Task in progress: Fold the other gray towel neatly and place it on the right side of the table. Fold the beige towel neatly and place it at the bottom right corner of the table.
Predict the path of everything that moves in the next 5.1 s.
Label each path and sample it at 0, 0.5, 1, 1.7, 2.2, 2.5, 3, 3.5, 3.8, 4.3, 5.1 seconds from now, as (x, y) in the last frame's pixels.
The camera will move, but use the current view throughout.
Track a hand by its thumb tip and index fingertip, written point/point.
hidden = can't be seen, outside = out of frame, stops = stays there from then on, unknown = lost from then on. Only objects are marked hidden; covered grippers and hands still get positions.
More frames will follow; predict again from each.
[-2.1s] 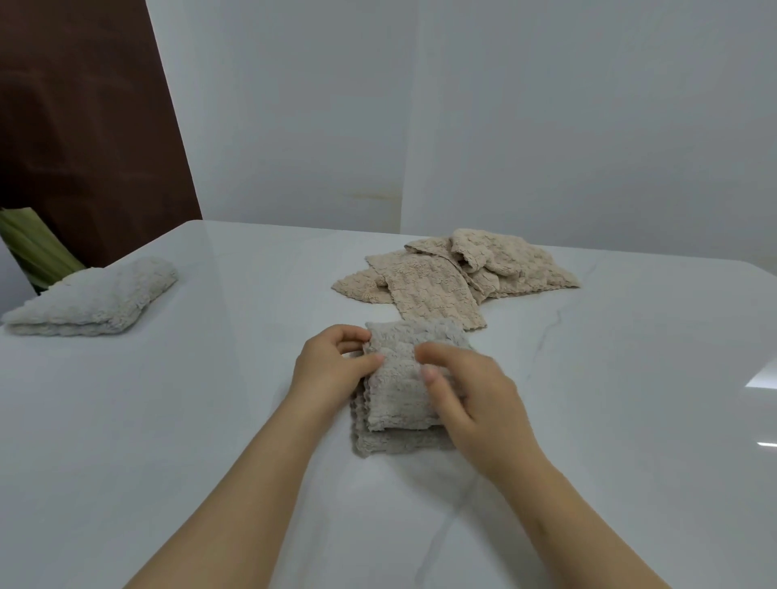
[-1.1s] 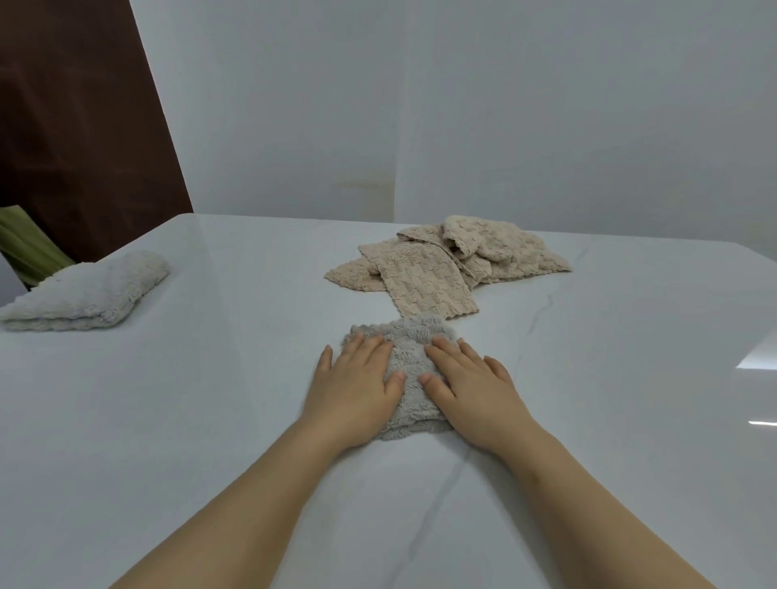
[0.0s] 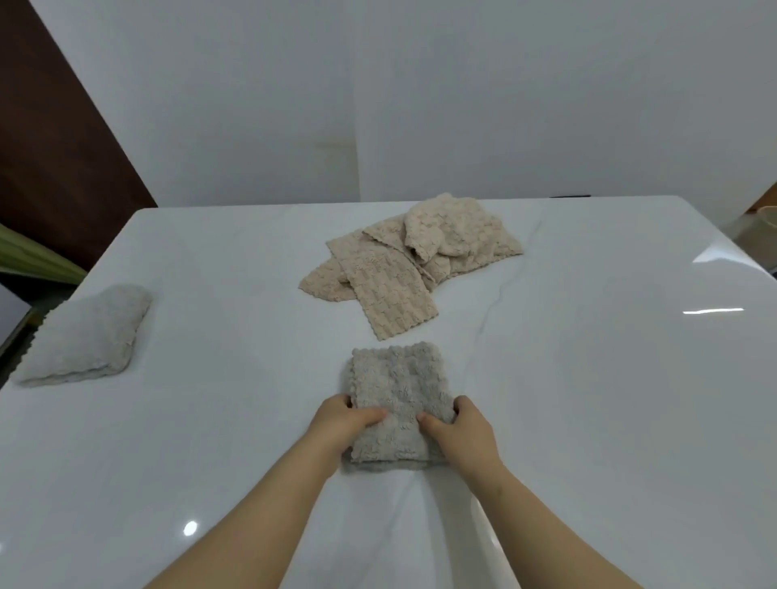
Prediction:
gray towel: (398, 404) (552, 360) (694, 333) (735, 319) (740, 309) (740, 309) (740, 309) (740, 309) (740, 309) (740, 309) hidden
beige towel: (376, 279) (376, 279) (376, 279) (376, 279) (376, 279) (376, 279) (376, 279) (376, 279) (379, 282) (409, 311) (354, 359)
left hand: (387, 408)/(374, 404) (556, 354)/(536, 323) (728, 324)/(733, 311) (774, 318)/(758, 300) (690, 305)/(677, 294) (556, 324)/(549, 312) (403, 340)/(408, 320) (384, 321)/(388, 313) (391, 320)/(393, 322) (419, 292)/(432, 289) (277, 293)/(279, 298)
right hand: (419, 412)/(438, 417) (607, 361)/(606, 365) (775, 330)/(773, 328) outside (749, 318)/(740, 298) (615, 333)/(602, 314) (470, 356)/(464, 338) (460, 356)/(460, 343) (463, 359)/(462, 349) (447, 352)/(454, 315) (387, 348)/(377, 355)

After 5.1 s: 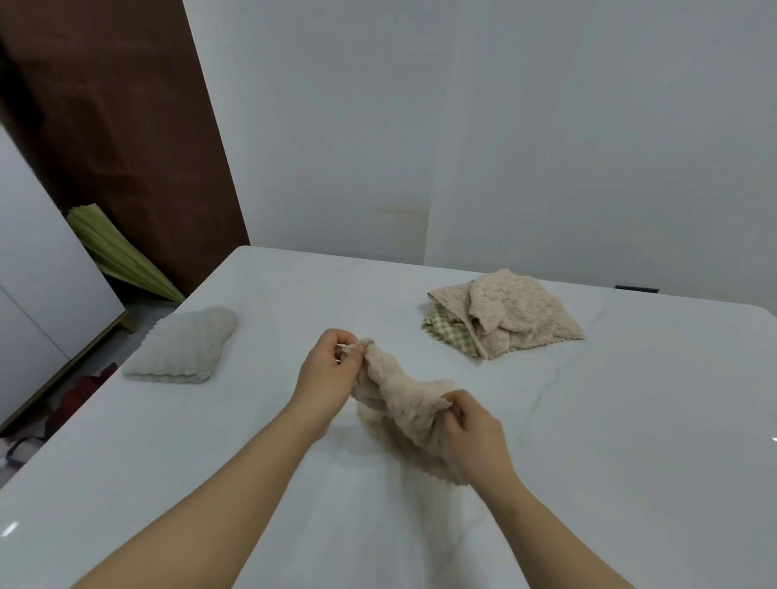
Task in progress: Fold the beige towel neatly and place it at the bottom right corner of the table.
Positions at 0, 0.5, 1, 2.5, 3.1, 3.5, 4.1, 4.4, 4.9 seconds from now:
beige towel: (410, 413) (371, 332) (357, 408) (355, 445) (350, 470) (358, 451) stops
left hand: (360, 339)/(362, 344) (281, 248)/(281, 252) (286, 367)/(291, 369) (271, 436)/(271, 433) (269, 425)/(268, 435) (278, 385)/(278, 398) (274, 389)/(279, 397) (278, 390)/(281, 395) (276, 396)/(279, 395)
right hand: (446, 409)/(436, 414) (441, 283)/(430, 274) (410, 401)/(399, 408) (411, 471)/(411, 474) (422, 485)/(432, 487) (433, 417)/(432, 422) (443, 401)/(438, 403) (446, 404)/(441, 405) (437, 421)/(447, 414)

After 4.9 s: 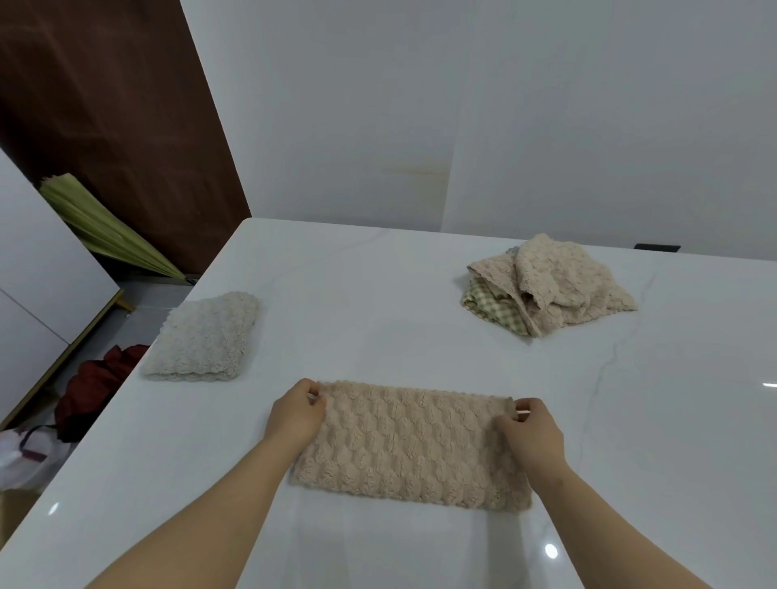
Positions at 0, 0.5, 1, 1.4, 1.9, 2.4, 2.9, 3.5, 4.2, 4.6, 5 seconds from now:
beige towel: (412, 443) (413, 442) (429, 447) (435, 445) (418, 444) (388, 439) (385, 442) (387, 442) (452, 462) (598, 521) (739, 583)
left hand: (320, 392)/(323, 391) (332, 415)/(331, 390) (426, 463)/(415, 416) (427, 510)/(431, 455) (386, 421)/(398, 412) (367, 427)/(363, 424) (350, 432)/(333, 385) (367, 446)/(371, 411) (446, 472)/(437, 459) (632, 549)/(606, 524) outside
right hand: (502, 413)/(509, 404) (490, 434)/(517, 433) (525, 443)/(533, 461) (522, 449)/(523, 445) (455, 415)/(449, 401) (371, 438)/(361, 447) (414, 434)/(408, 410) (401, 454)/(402, 412) (506, 488)/(513, 490) (725, 577)/(727, 572) outside

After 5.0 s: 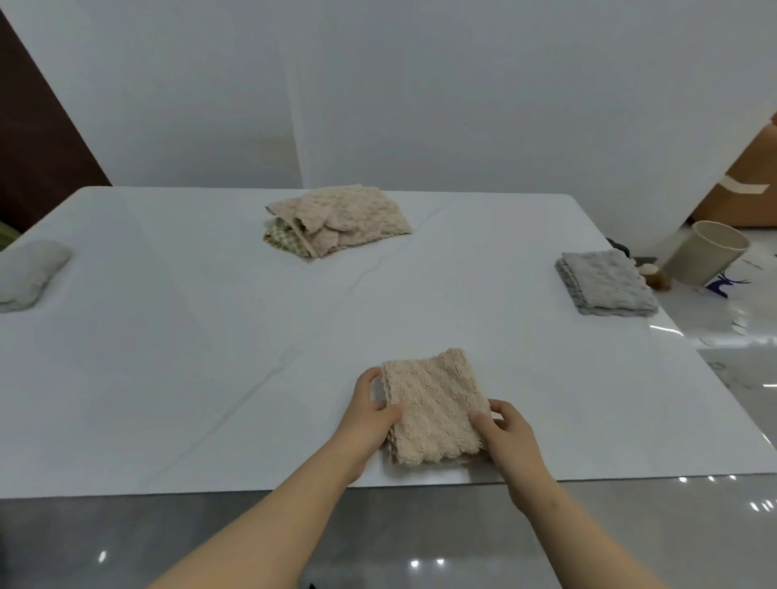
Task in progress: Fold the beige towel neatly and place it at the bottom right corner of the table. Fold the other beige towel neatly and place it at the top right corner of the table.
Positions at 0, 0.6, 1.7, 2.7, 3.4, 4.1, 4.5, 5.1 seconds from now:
beige towel: (435, 408) (517, 413) (559, 420) stops
beige towel: (342, 210) (342, 210) (342, 210) (342, 206) (311, 281) (296, 312) (297, 317) (303, 317)
left hand: (402, 403)/(390, 370) (500, 421)/(506, 394) (334, 325)/(344, 314) (301, 217)/(309, 214) (264, 320)/(278, 316) (257, 374)/(260, 368) (238, 362)/(258, 349) (242, 335)/(259, 331)
right hand: (470, 412)/(469, 405) (577, 432)/(590, 409) (396, 338)/(396, 320) (333, 250)/(338, 241) (326, 337)/(328, 325) (268, 372)/(283, 350) (295, 379)/(296, 384) (335, 365)/(337, 369)

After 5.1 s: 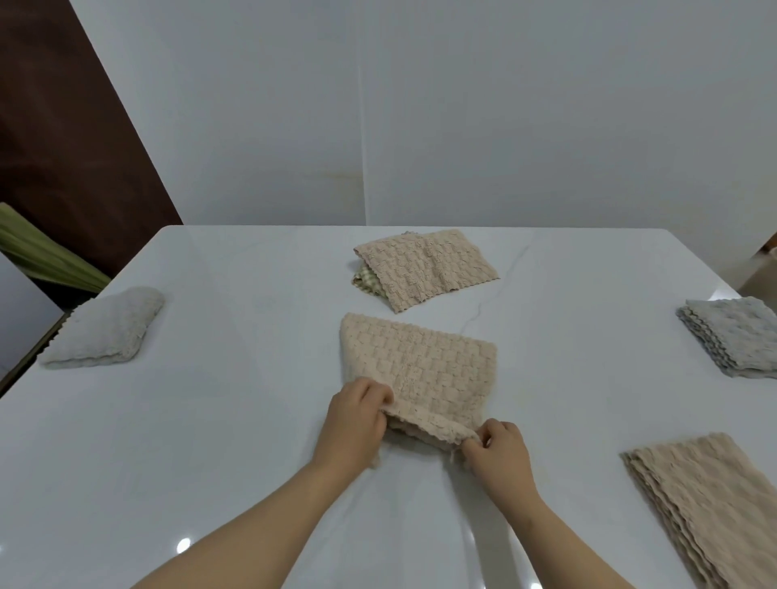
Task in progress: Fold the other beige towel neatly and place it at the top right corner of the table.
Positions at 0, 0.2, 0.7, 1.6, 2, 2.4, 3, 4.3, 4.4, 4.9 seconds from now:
beige towel: (420, 379) (418, 378) (419, 397) (405, 428) (374, 413) (372, 391) (369, 390) (369, 382) (368, 376) (376, 409)
left hand: (372, 406)/(387, 400) (363, 385)/(362, 368) (360, 443)/(380, 442) (351, 419)/(353, 385) (325, 415)/(322, 380) (319, 388)/(314, 347) (376, 472)/(366, 416) (264, 394)/(275, 379) (262, 379)/(276, 364) (291, 428)/(304, 427)
right hand: (470, 440)/(477, 448) (467, 446)/(477, 449) (473, 455)/(446, 457) (460, 442)/(447, 404) (433, 432)/(437, 391) (442, 407)/(444, 367) (391, 462)/(397, 422) (489, 398)/(473, 381) (494, 387)/(475, 372) (488, 434)/(472, 440)

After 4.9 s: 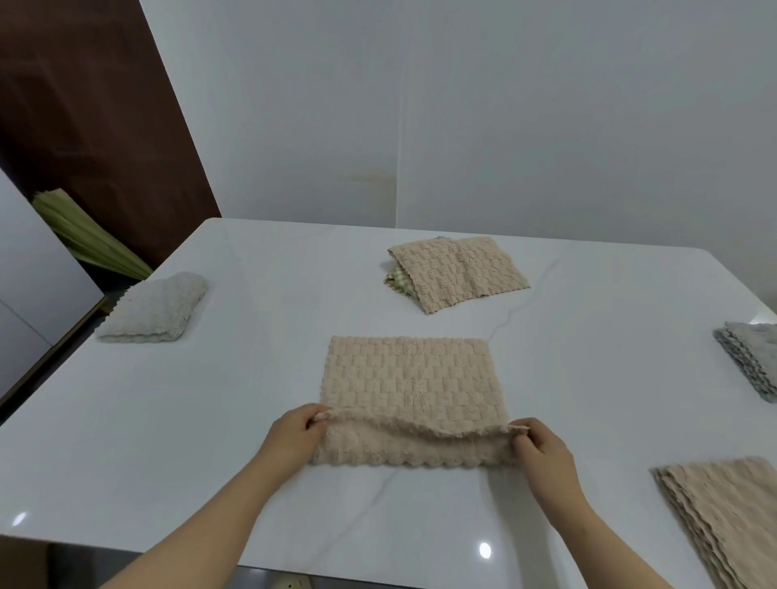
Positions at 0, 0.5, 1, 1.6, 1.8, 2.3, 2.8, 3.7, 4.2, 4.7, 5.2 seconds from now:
beige towel: (413, 401) (415, 433) (413, 417) (424, 435) (425, 430) (424, 432) (426, 434) (462, 426) (415, 422) stops
left hand: (326, 414)/(338, 414) (336, 426)/(331, 438) (333, 383)/(339, 394) (337, 381)/(342, 388) (337, 378)/(342, 385) (340, 374)/(338, 381) (410, 436)/(413, 407) (444, 421)/(456, 416) (382, 378)/(402, 405) (382, 413)/(363, 378) (408, 425)/(405, 388)
right hand: (518, 435)/(502, 440) (518, 454)/(528, 469) (508, 407)/(513, 417) (529, 417)/(545, 420) (520, 405)/(531, 413) (515, 401)/(510, 412) (492, 432)/(509, 446) (532, 421)/(543, 425) (408, 433)/(417, 428) (442, 429)/(433, 416) (430, 428)/(442, 393)

